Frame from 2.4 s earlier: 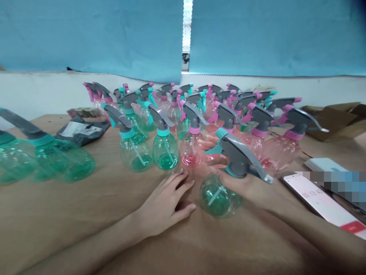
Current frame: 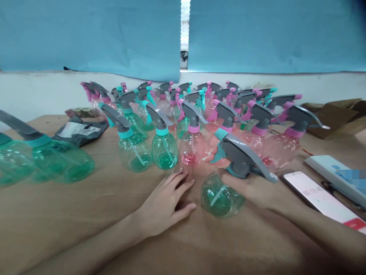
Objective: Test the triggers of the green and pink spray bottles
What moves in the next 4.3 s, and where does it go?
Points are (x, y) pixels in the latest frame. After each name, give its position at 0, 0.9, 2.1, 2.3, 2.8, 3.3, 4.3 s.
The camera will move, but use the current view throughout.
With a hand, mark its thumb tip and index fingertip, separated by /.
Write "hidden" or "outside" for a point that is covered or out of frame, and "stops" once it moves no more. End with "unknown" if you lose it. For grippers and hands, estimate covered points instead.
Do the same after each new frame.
green spray bottle: (228, 183) (227, 180) (226, 180) (226, 180) (227, 180) (228, 182) (181, 191)
right hand: (221, 171)/(227, 179) (213, 162)/(211, 167) (215, 163)/(211, 166) (215, 163)/(212, 169) (220, 170)/(213, 165) (218, 169)/(216, 171) (153, 183)/(148, 154)

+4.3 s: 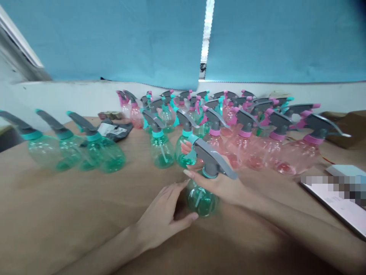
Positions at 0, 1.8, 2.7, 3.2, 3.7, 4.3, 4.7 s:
green spray bottle: (205, 183) (131, 145) stops
green spray bottle: (160, 143) (160, 143) (160, 143) (159, 143) (159, 153) (202, 184) (245, 183)
left hand: (193, 214)/(191, 184) (179, 203)/(189, 195) (224, 252)/(236, 242) (167, 151)/(146, 142) (169, 161)/(145, 153) (218, 205)/(185, 183) (233, 216)/(221, 182)
right hand: (186, 171)/(181, 148) (145, 182)/(141, 178) (161, 170)/(160, 174) (167, 165)/(169, 165) (174, 159)/(177, 159) (184, 174)/(189, 153) (235, 175)/(234, 158)

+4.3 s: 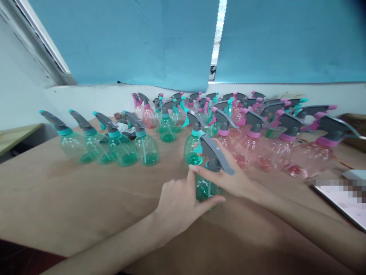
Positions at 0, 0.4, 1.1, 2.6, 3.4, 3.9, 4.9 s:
green spray bottle: (209, 178) (250, 179) (254, 182) (253, 179) stops
left hand: (224, 199)/(193, 178) (239, 211)/(228, 179) (217, 185)/(218, 177) (215, 189)/(219, 181) stops
right hand: (193, 168)/(199, 150) (242, 171)/(241, 155) (243, 170)/(239, 169) (238, 167)/(238, 173) (241, 168)/(238, 170) (244, 167)/(234, 157) (239, 163)/(231, 168)

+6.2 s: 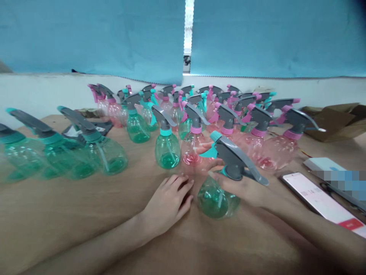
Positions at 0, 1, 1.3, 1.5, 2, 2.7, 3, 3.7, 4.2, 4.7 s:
right hand: (212, 172)/(209, 178) (216, 174)/(209, 174) (215, 174)/(212, 179) (212, 172)/(209, 175) (212, 173)/(207, 175) (211, 172)/(209, 176) (211, 171)/(210, 176) (215, 172)/(211, 178) (214, 170)/(213, 176) (212, 170)/(201, 156)

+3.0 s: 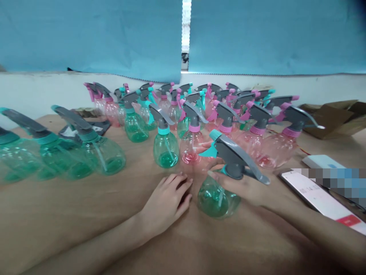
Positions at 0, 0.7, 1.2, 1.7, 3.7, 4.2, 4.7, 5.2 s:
right hand: (210, 171)/(209, 176) (213, 172)/(210, 177) (213, 169)/(211, 175) (211, 169)/(199, 155) (208, 170)/(206, 178) (212, 167)/(210, 168) (209, 169)/(205, 175) (208, 169)/(207, 170)

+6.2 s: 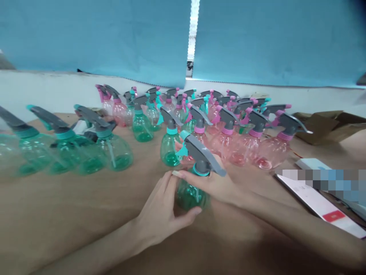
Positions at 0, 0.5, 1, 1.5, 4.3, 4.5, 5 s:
green spray bottle: (196, 180) (127, 193) (136, 155) hidden (146, 139) stops
green spray bottle: (170, 140) (170, 140) (170, 140) (171, 143) (229, 176) stops
left hand: (197, 206)/(190, 172) (147, 207)/(139, 179) (145, 168)/(130, 150) unknown
right hand: (175, 177)/(176, 155) (118, 208)/(127, 159) (173, 151)/(182, 139) (163, 149)/(174, 138) (221, 164)/(217, 170) (218, 163)/(215, 167) (217, 162)/(217, 167)

